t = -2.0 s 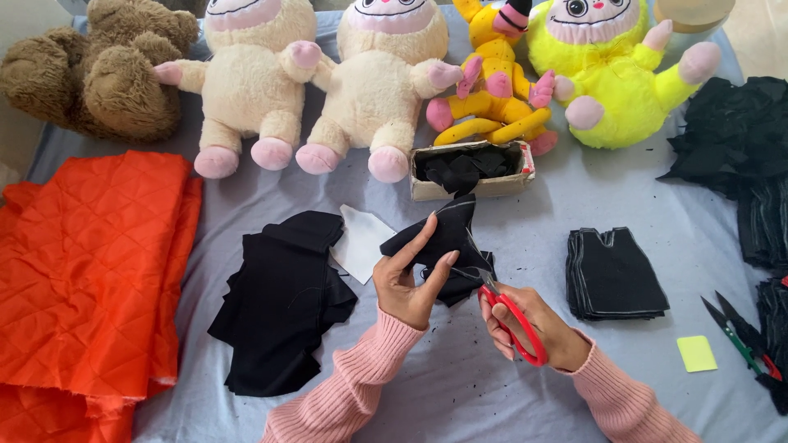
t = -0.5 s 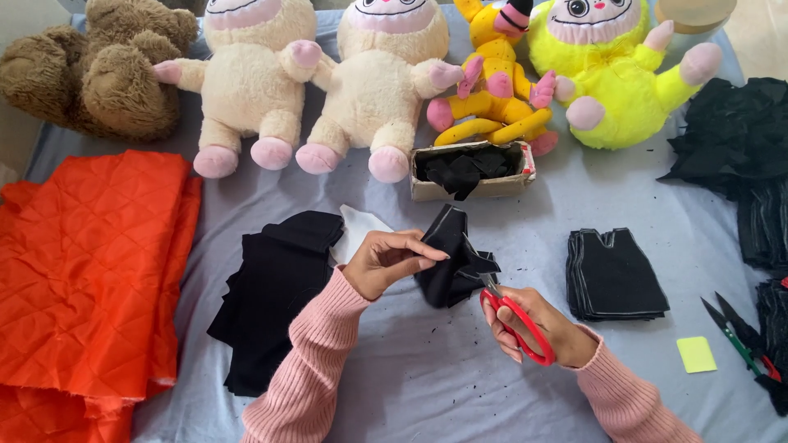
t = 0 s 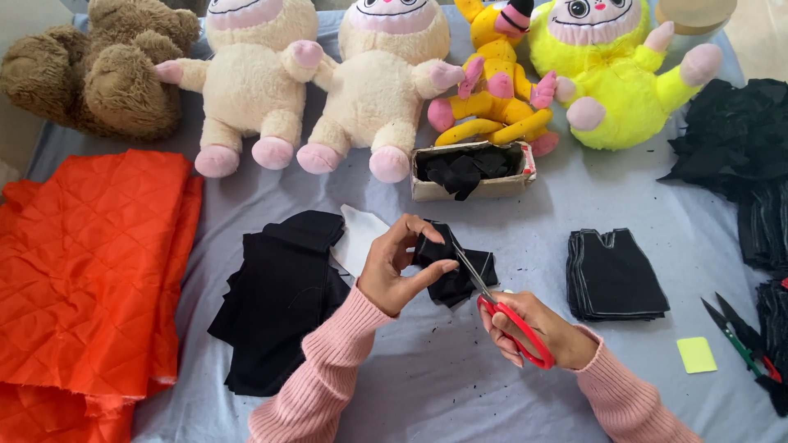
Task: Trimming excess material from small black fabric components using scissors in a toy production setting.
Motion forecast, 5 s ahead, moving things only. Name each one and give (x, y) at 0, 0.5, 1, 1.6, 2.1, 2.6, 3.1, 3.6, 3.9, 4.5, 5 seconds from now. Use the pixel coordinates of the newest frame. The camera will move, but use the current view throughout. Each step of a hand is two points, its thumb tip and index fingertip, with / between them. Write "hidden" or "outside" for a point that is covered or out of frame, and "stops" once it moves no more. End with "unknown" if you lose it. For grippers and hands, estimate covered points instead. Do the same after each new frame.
small black fabric piece with white stitching: (438, 252) (438, 254) (445, 263) (452, 270) (454, 271) (458, 264) (459, 264) (459, 264) (461, 265) (469, 270) (468, 270)
left hand: (454, 264)/(437, 242) (457, 258)/(453, 234) (456, 265)/(452, 225) (463, 274)/(459, 227) (466, 271)/(461, 226) (457, 257)/(456, 228) (461, 262)/(455, 225) (464, 263)/(457, 223) (464, 264)/(456, 222) (477, 273)/(466, 226) (476, 273)/(466, 227)

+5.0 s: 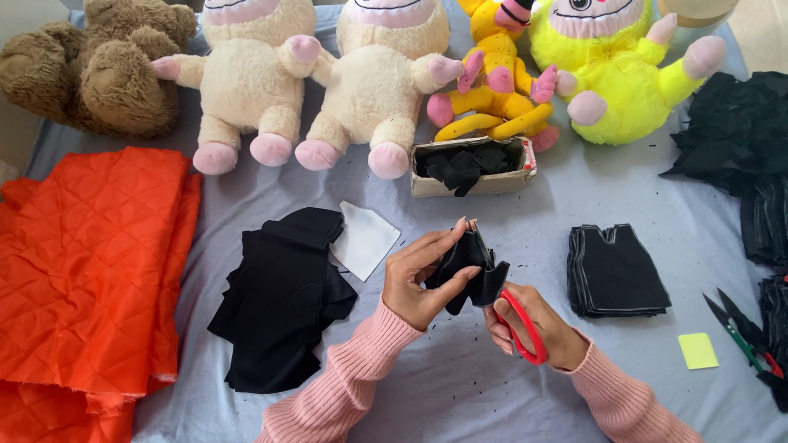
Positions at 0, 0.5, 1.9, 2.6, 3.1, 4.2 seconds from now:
red-handled scissors: (502, 293) (508, 285) (523, 264) (493, 296) (503, 281) (543, 255)
small black fabric piece with white stitching: (468, 266) (471, 267) (449, 296) (429, 294) (442, 323) (453, 273)
left hand: (476, 269)/(465, 223) (474, 266)/(464, 219) (468, 306)/(450, 230) (450, 292)/(435, 227) (474, 320)/(467, 250) (427, 272)/(425, 237)
right hand: (494, 300)/(490, 321) (499, 297)/(496, 314) (474, 293)/(488, 272) (480, 311)/(477, 316) (470, 308)/(479, 292) (492, 283)/(508, 262)

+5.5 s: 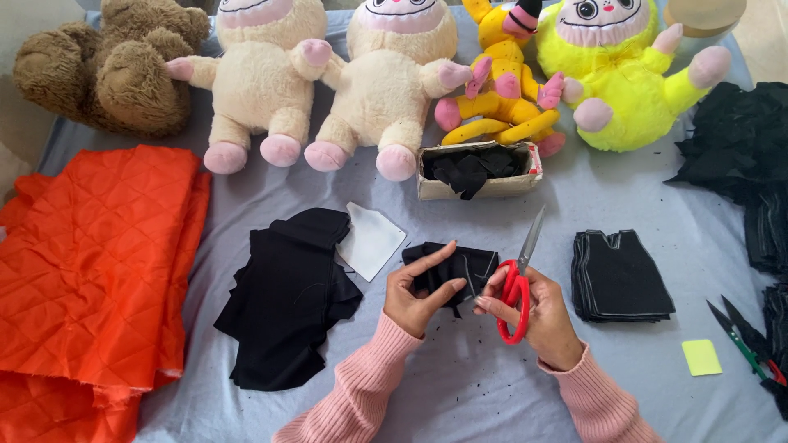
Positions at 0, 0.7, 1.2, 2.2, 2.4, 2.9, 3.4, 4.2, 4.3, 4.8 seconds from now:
red-handled scissors: (520, 272) (491, 310) (484, 312) stops
small black fabric piece with white stitching: (443, 273) (428, 245) stops
left hand: (463, 281)/(455, 246) (452, 263)/(430, 214) (455, 268)/(435, 218) (462, 271)/(443, 222) (463, 274)/(444, 223) (462, 271)/(442, 222) stops
right hand: (480, 303)/(489, 289) (480, 330)/(475, 331) (486, 342)/(473, 334) (477, 319)/(475, 333) (477, 320)/(476, 334) (475, 319)/(477, 334) stops

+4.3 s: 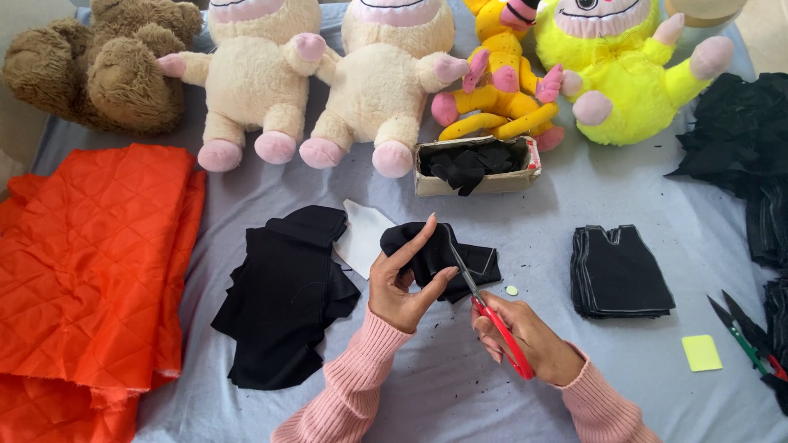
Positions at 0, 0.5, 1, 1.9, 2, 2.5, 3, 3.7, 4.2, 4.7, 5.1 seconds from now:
small black fabric piece with white stitching: (422, 249) (422, 249) (421, 249) (416, 252) (415, 252) (426, 256) (435, 259) stops
left hand: (458, 269)/(435, 218) (457, 268)/(435, 218) (457, 267)/(435, 217) (440, 258)/(426, 225) (441, 258)/(425, 224) (456, 267)/(438, 228) (465, 274)/(445, 227) stops
right hand: (472, 320)/(478, 333) (472, 322)/(480, 333) (468, 321)/(478, 334) (470, 317)/(481, 333) (472, 321)/(480, 337) (482, 332)/(474, 334) (494, 337)/(473, 333) (486, 321)/(479, 334) stops

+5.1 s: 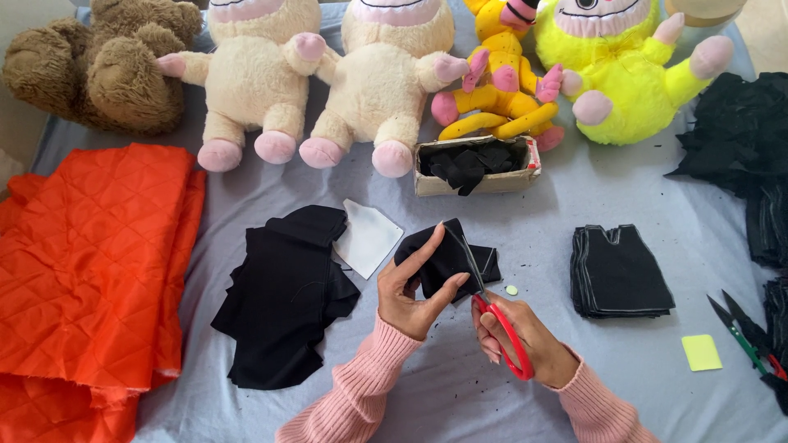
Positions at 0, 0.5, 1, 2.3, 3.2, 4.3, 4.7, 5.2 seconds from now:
small black fabric piece with white stitching: (437, 256) (434, 254) (422, 252) (417, 244) (446, 260) stops
left hand: (467, 277)/(441, 228) (455, 267)/(439, 228) (448, 261)/(435, 233) (444, 262)/(419, 215) (473, 285)/(452, 226) stops
right hand: (482, 316)/(479, 333) (475, 315)/(481, 334) (479, 320)/(480, 336) (475, 324)/(483, 338) (499, 334)/(469, 328) (494, 328)/(478, 331) (492, 323)/(482, 331) (487, 315)/(483, 331)

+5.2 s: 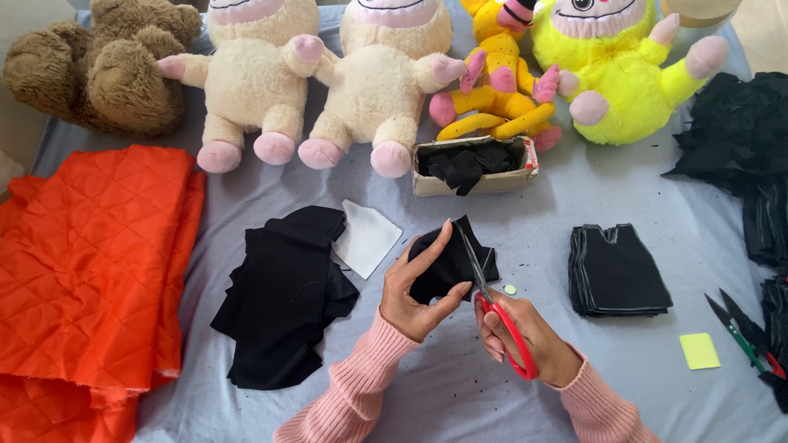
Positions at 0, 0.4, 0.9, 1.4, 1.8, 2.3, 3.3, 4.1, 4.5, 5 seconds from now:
small black fabric piece with white stitching: (443, 261) (443, 261) (443, 261) (443, 261) (441, 261) (440, 264) (459, 274) stops
left hand: (469, 282)/(449, 224) (470, 282)/(449, 224) (469, 282)/(448, 223) (468, 282)/(447, 223) (467, 283)/(445, 220) (466, 283)/(448, 219) (483, 298)/(472, 232) stops

